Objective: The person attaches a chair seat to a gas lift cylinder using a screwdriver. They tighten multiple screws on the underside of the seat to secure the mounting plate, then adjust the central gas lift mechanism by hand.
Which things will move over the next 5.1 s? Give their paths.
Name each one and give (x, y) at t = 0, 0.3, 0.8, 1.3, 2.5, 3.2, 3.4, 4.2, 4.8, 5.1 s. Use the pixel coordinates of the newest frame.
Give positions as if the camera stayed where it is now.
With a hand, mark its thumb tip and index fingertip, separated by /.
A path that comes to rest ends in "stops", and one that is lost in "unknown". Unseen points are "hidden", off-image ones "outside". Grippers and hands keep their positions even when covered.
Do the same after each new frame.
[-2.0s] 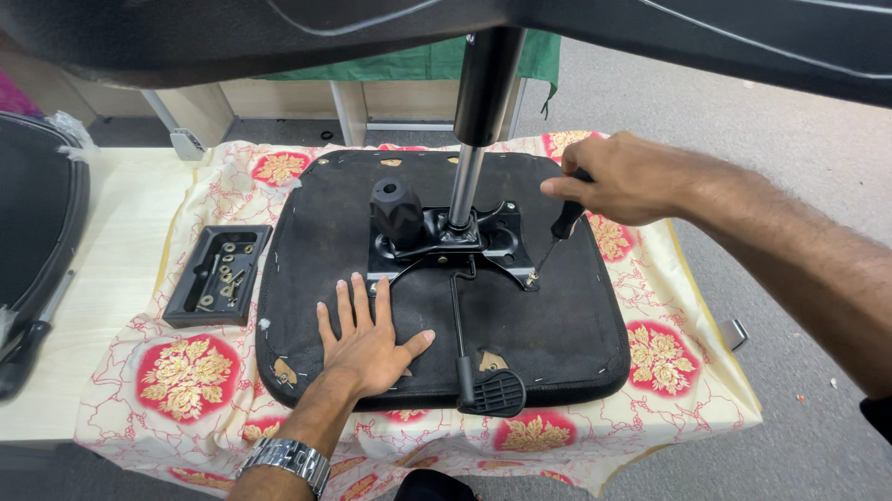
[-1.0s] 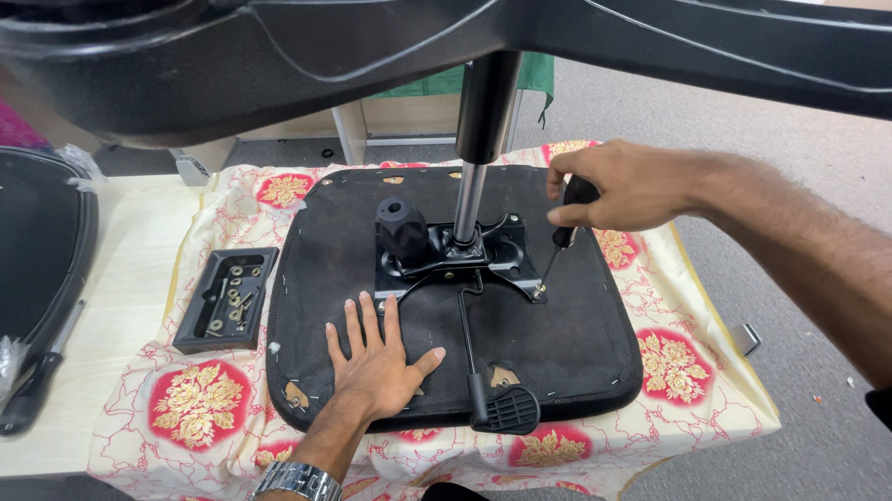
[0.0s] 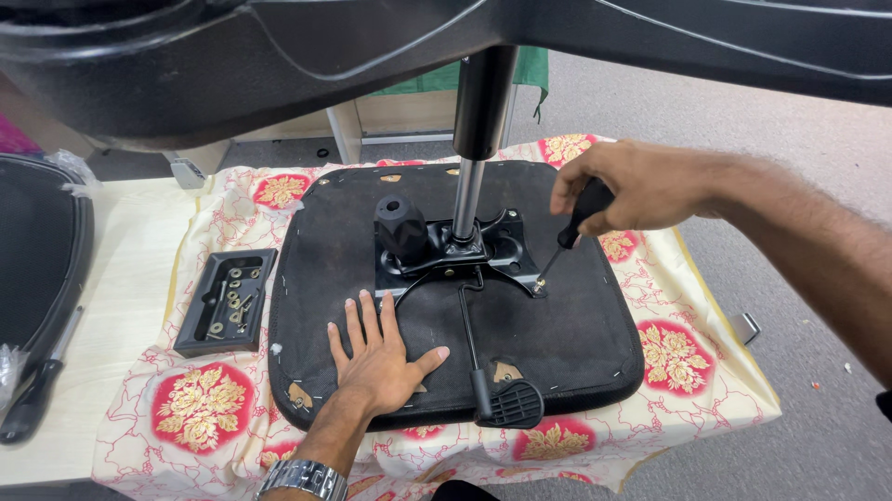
black-handled flathead screwdriver: (566, 239) (571, 236) (565, 235) (562, 234) (568, 230) (573, 235) (573, 233) (635, 369) (558, 257) (547, 265)
right hand: (577, 231)/(567, 207) (580, 222)/(587, 214) (568, 215)/(583, 207) (567, 220)/(572, 207) (565, 205)/(587, 190) (572, 207)/(601, 194) (585, 230)/(588, 215) (650, 381)/(658, 387) (533, 289)/(549, 292) (544, 295)/(548, 288)

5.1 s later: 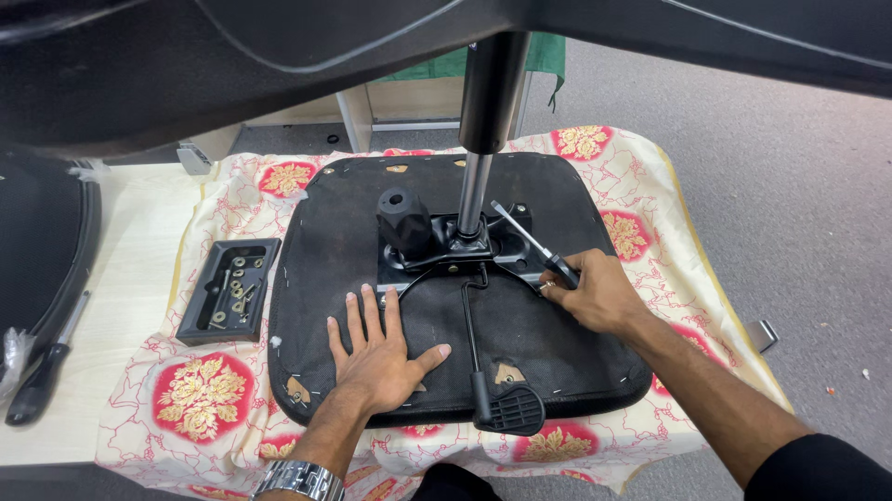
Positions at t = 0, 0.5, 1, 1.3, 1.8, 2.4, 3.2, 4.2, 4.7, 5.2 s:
black-handled flathead screwdriver: (551, 260) (584, 258) (581, 272) (582, 276) (572, 302) (522, 302) (518, 342) (557, 315) (566, 330) (514, 240)
brass screw: (545, 285) (549, 289) (547, 290) (553, 296) (537, 322) (479, 330) (345, 371) (209, 286) hidden hidden
right hand: (546, 291)/(551, 284) (566, 280)/(568, 288) (557, 298)/(565, 299) (562, 300)/(566, 301) (546, 326)/(548, 329) (492, 333)/(494, 337) (489, 370)/(494, 385) (533, 350)/(539, 345) (545, 350)/(552, 364) (482, 226)/(498, 268)

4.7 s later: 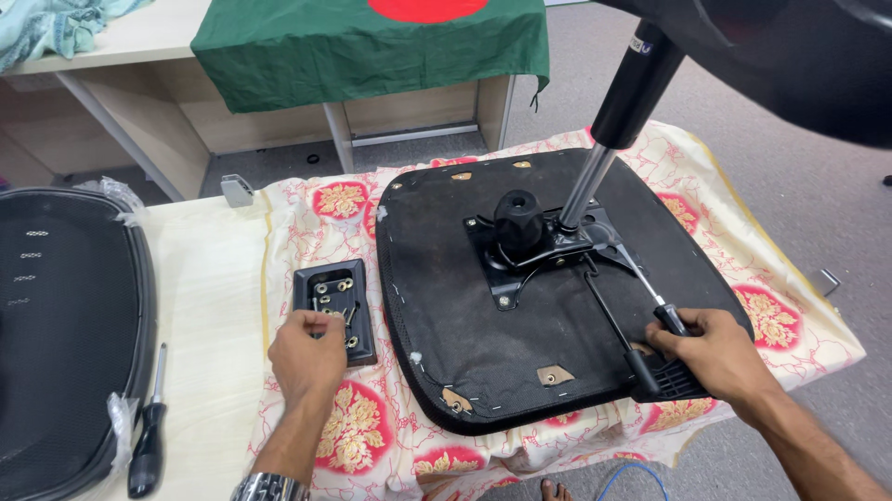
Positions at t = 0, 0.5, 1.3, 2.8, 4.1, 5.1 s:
black-handled flathead screwdriver: (665, 310) (646, 230) (677, 118) (569, 254) (526, 270) (514, 267)
brass screw: (505, 299) (505, 299) (505, 299) (505, 299) (505, 299) (484, 307)
black star-shaped chair base: (739, 31) (739, 31) outside (634, 10) stops
left hand: (338, 318)/(328, 323) (395, 332)/(361, 319) (408, 331)/(368, 321) (400, 333)/(371, 342) (441, 322)/(408, 292) (441, 323)/(408, 294)
right hand: (650, 332)/(653, 344) (608, 221)/(631, 259) (655, 70)/(648, 173) (552, 292)/(575, 293) (531, 258)/(537, 253) (528, 269)/(512, 257)

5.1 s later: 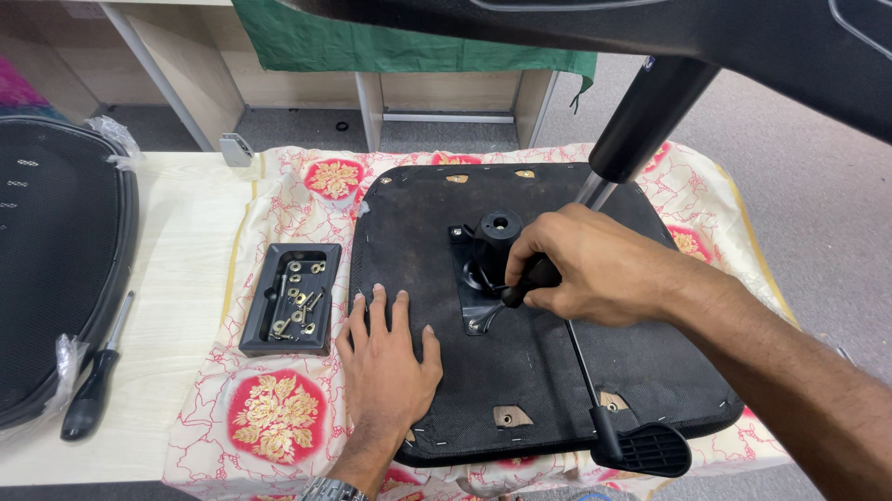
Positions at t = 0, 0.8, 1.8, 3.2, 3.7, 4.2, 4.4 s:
black-handled flathead screwdriver: (513, 295) (500, 296) (499, 295) (506, 284) (479, 359) (480, 295) (459, 321)
left hand: (426, 331)/(398, 293) (425, 331)/(397, 294) (426, 331)/(398, 293) (511, 258)/(552, 240) (479, 324)/(500, 318) (510, 293)/(507, 282) (467, 243)/(477, 270)
right hand: (527, 302)/(512, 283) (500, 301)/(516, 285) (503, 304)/(522, 288) (517, 311)/(549, 271) (505, 334)/(480, 341) (489, 296)/(466, 313) (517, 298)/(516, 322)

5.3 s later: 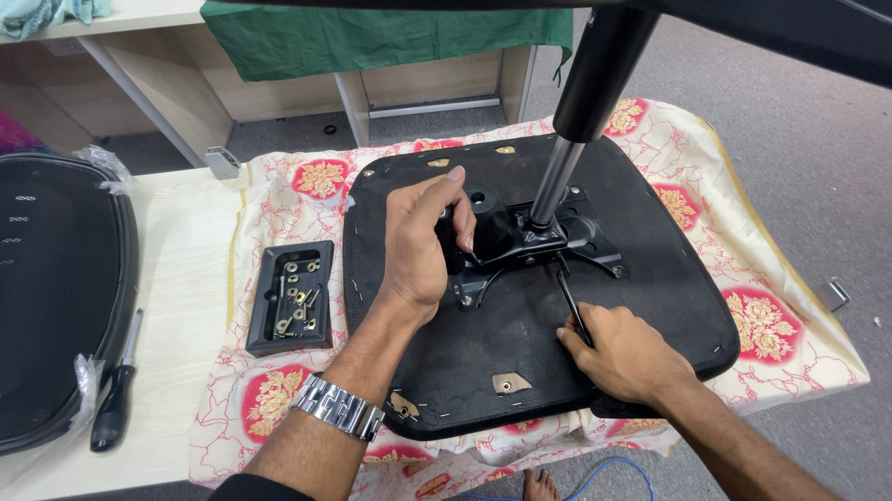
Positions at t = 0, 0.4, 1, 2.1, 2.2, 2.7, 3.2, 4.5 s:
black-handled flathead screwdriver: (452, 255) (454, 252) (485, 239) (471, 230) (467, 227) (480, 210) (460, 211) (426, 254)
left hand: (454, 172)/(455, 232) (464, 175)/(456, 246) (490, 189)/(496, 230) (479, 172)/(484, 220) (471, 174)/(484, 211) (494, 179)/(505, 217) (498, 206)/(479, 196) (445, 241)/(422, 212)
right hand: (562, 334)/(578, 339) (561, 338)/(576, 340) (556, 345)/(578, 348) (552, 345)/(574, 348) stops

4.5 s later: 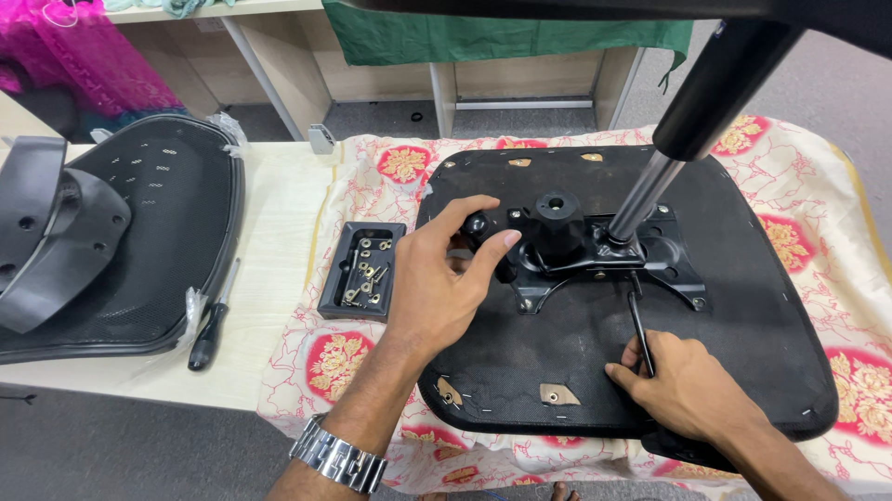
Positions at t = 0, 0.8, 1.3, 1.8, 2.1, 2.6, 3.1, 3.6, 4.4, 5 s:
black-handled flathead screwdriver: (491, 248) (519, 245) (525, 244) (537, 230) (543, 222) (555, 208) (541, 226) (528, 243) hidden hidden
left hand: (513, 238)/(493, 205) (544, 240)/(505, 239) (548, 250)/(524, 218) (540, 284)/(517, 249) (550, 271)/(528, 237) (553, 269)/(545, 230) (559, 278)/(541, 237) (532, 263)/(515, 223) (561, 261)/(517, 244) (557, 281)/(538, 238)

